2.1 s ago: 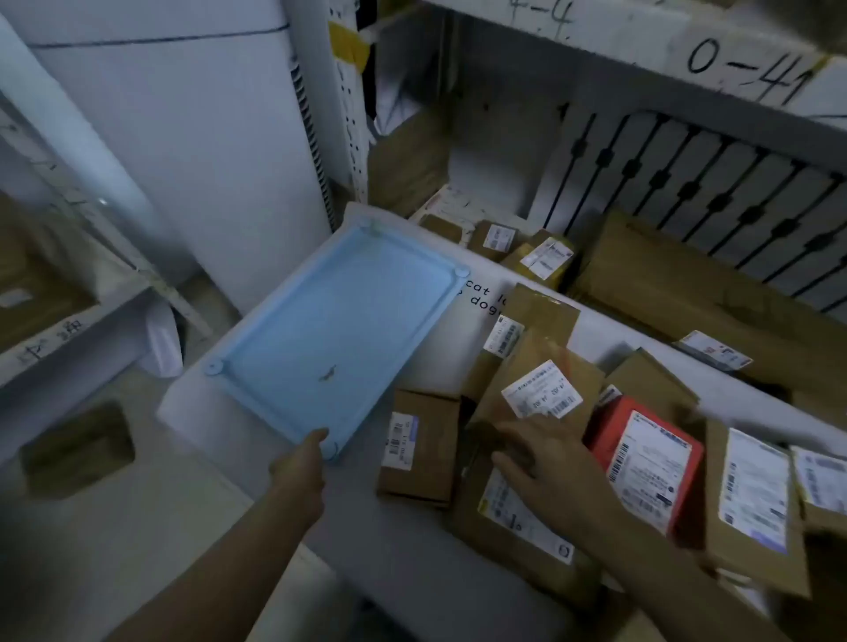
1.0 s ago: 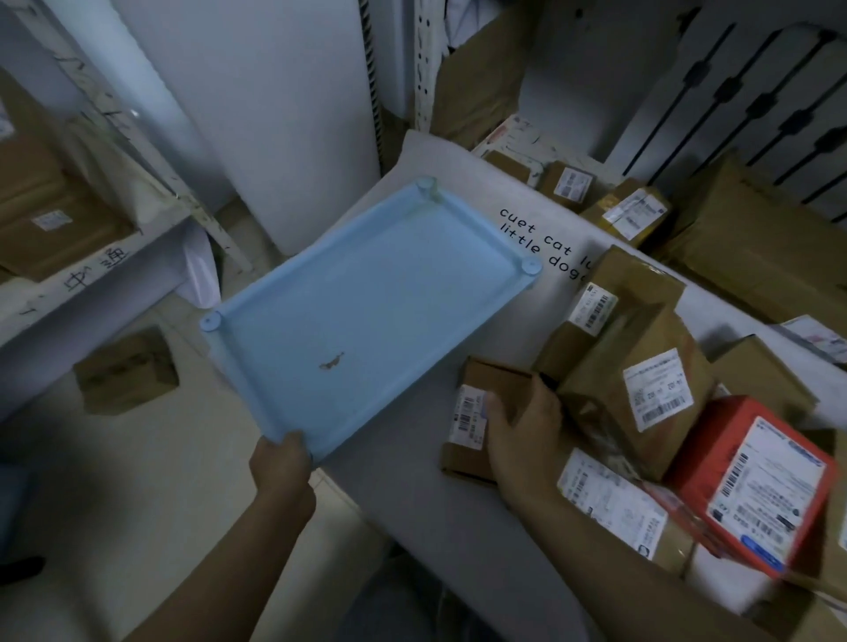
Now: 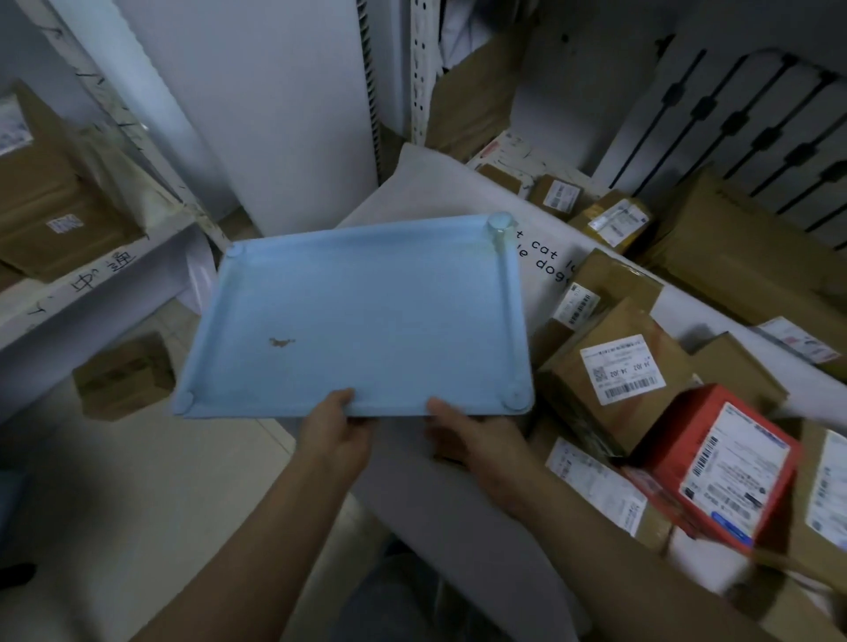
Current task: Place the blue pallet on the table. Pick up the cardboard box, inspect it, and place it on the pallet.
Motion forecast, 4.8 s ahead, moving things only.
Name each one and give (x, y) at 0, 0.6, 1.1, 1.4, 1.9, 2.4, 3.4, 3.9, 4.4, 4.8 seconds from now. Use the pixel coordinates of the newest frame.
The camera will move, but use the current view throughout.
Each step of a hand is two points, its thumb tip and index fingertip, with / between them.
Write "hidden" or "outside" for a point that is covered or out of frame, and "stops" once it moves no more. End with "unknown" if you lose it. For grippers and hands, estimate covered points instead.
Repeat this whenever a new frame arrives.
blue plastic pallet: (360, 320) (272, 391) (250, 368) (359, 385) (371, 381) (420, 367) stops
small cardboard box with wraparound label: (450, 443) (480, 403) (514, 425) (583, 389) (607, 377) (572, 413) (586, 483) (563, 461) stops
thick taped cardboard box with K-9575 sticker: (787, 616) (787, 616) (787, 616) (787, 616) (787, 616) (787, 616) (787, 616) (787, 616) outside outside
left hand: (359, 387)/(351, 373) (237, 455)/(223, 445) (221, 434)/(205, 419) (308, 423)/(295, 408) (336, 435)/(319, 427) (332, 405)/(285, 407) (534, 418)/(529, 391) outside/(701, 619) outside outside
right hand: (427, 405)/(432, 389) (425, 430)/(510, 389) (502, 465)/(538, 382) (576, 447)/(618, 353) (595, 425)/(649, 345) (558, 474)/(615, 381) (584, 547)/(611, 486) outside outside outside

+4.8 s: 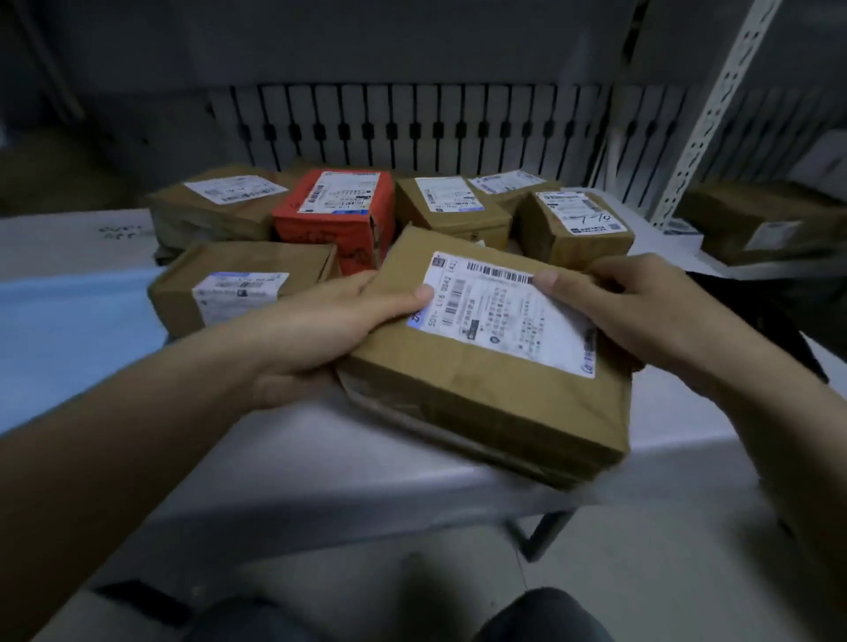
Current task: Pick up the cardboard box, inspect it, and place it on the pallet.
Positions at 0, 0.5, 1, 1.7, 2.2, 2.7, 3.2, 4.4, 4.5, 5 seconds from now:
thick taped cardboard box with K-9575 sticker: (490, 351) (302, 380) (248, 284) (319, 299) (313, 313) (285, 316) (276, 316) (205, 296) (176, 286) (156, 275)
left hand: (432, 302)/(447, 301) (214, 254)/(237, 158) (57, 62)/(74, 66) (221, 291)/(259, 220) (199, 346)/(208, 123) (219, 404)/(210, 159) (157, 410)/(149, 211) (196, 412)/(155, 133) (136, 405)/(95, 120) (41, 418)/(6, 153)
right hand: (535, 268)/(556, 308) (419, 317)/(412, 330) (320, 282)/(299, 272) (418, 356)/(412, 239) (438, 405)/(422, 226) (397, 410)/(370, 194) (403, 422)/(418, 207) (343, 409)/(380, 148) (351, 400)/(398, 159) (299, 411)/(278, 233)

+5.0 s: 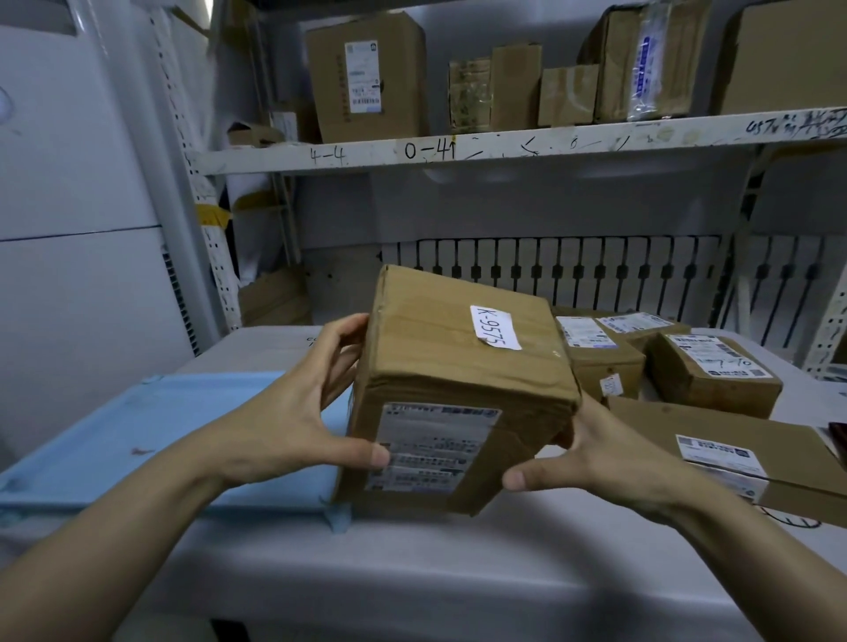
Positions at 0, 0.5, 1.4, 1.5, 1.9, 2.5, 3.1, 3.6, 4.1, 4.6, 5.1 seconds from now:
thick taped cardboard box with K-9575 sticker: (457, 387) (451, 393) (454, 406) (445, 398) (420, 403) (409, 397) (365, 361) (347, 368) (333, 384) (331, 316) (414, 368)
left hand: (388, 459)/(384, 318) (400, 438)/(373, 287) (396, 447)/(394, 310) (370, 445)/(370, 313) (340, 449)/(340, 327) (324, 462)/(342, 367) (315, 435)/(287, 294) (305, 445)/(286, 317) (293, 401)/(294, 349) (349, 400)/(254, 294) (370, 372)/(355, 331)
right hand: (509, 488)/(497, 364) (518, 473)/(522, 333) (514, 473)/(523, 308) (525, 477)/(537, 318) (515, 492)/(517, 348) (506, 479)/(506, 347) (410, 443)/(428, 289) (393, 429)/(433, 277) (391, 383)/(385, 342) (335, 393)/(388, 317) (499, 336)/(444, 343)

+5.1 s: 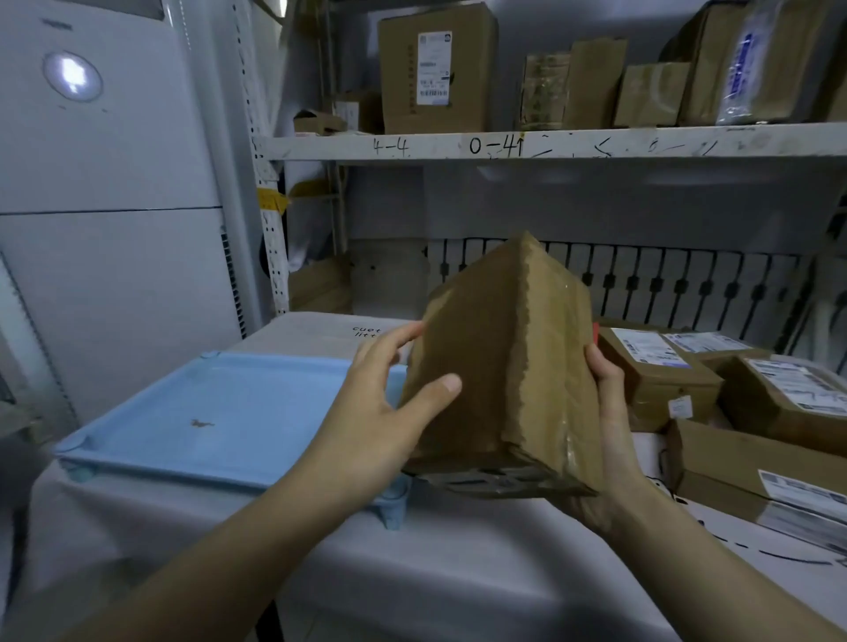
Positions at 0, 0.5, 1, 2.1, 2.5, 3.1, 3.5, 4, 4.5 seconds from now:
thick taped cardboard box with K-9575 sticker: (503, 371) (505, 390) (493, 363) (229, 355) (220, 374) (210, 380) (229, 370) stops
left hand: (460, 371)/(438, 327) (451, 402)/(444, 368) (496, 398)/(476, 323) (91, 374)/(177, 355) (131, 386)/(175, 371) (149, 387)/(163, 374) (170, 346)/(183, 358) (438, 399)/(446, 398) (539, 465)/(533, 458)
right hand: (588, 345)/(524, 346) (572, 376)/(532, 378) (568, 367)/(512, 361) (230, 312)/(229, 332) (222, 325)/(223, 344) (234, 340)/(235, 360) (279, 369)/(282, 381) (528, 435)/(515, 446) (649, 464)/(645, 436)

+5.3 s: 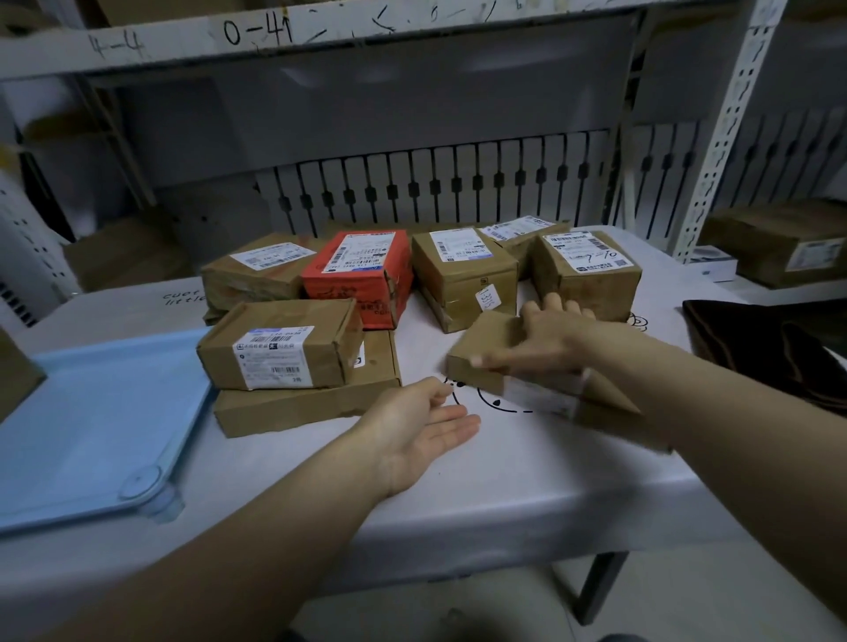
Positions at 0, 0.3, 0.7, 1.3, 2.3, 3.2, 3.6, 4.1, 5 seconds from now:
long flat cardboard box: (562, 377) (532, 413) (489, 390) (360, 311) (308, 287) (307, 315) (299, 318) (260, 284) (267, 194)
left hand: (454, 391)/(455, 401) (461, 384)/(460, 392) (417, 358)/(420, 348) (318, 307)/(322, 259) (290, 338)/(272, 279) (253, 334)/(253, 277) (214, 339)/(217, 284) (189, 301)/(121, 186) (243, 219)/(217, 150)
right hand: (472, 361)/(524, 317) (480, 356)/(520, 351) (480, 294)/(484, 324) (403, 234)/(406, 250) (404, 312)/(392, 296) (394, 313)/(394, 270) (407, 313)/(431, 227) (383, 301)/(407, 247) (376, 279)/(392, 223)

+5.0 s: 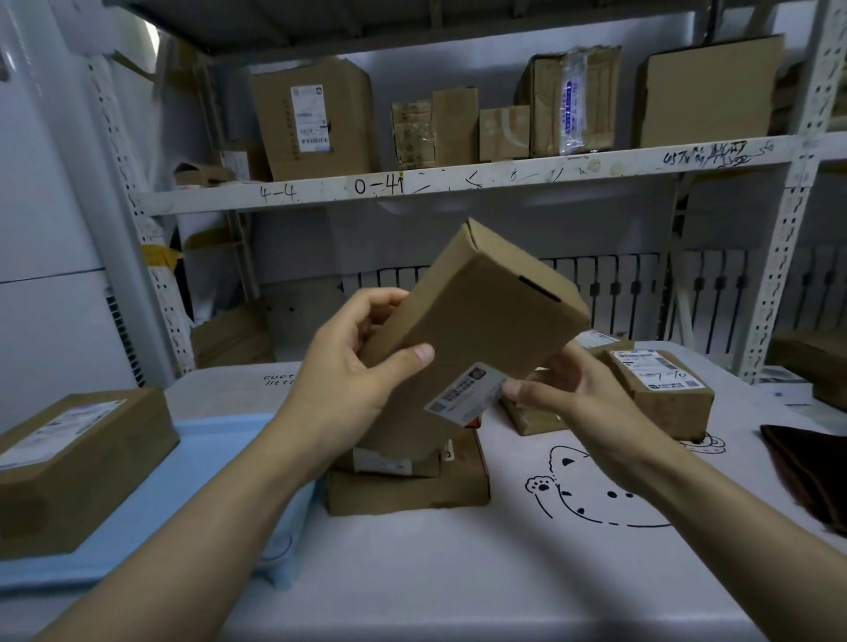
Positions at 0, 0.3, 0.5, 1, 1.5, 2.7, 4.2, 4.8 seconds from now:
long flat cardboard box: (463, 338) (481, 346) (487, 349) (485, 351) (472, 389) (445, 409) (449, 358) (463, 356)
left hand: (429, 347)/(421, 303) (419, 370)/(415, 326) (428, 386)/(427, 344) (433, 392)/(434, 353) (434, 412)/(425, 339) (341, 424)/(336, 363) (391, 402)/(388, 355) (408, 404)/(398, 355)
right hand: (501, 391)/(510, 347) (511, 393)/(502, 359) (521, 388)/(518, 347) (528, 387)/(522, 356) (502, 411)/(509, 373) (527, 416)/(522, 373) (484, 385)/(477, 352) (492, 386)/(488, 364)

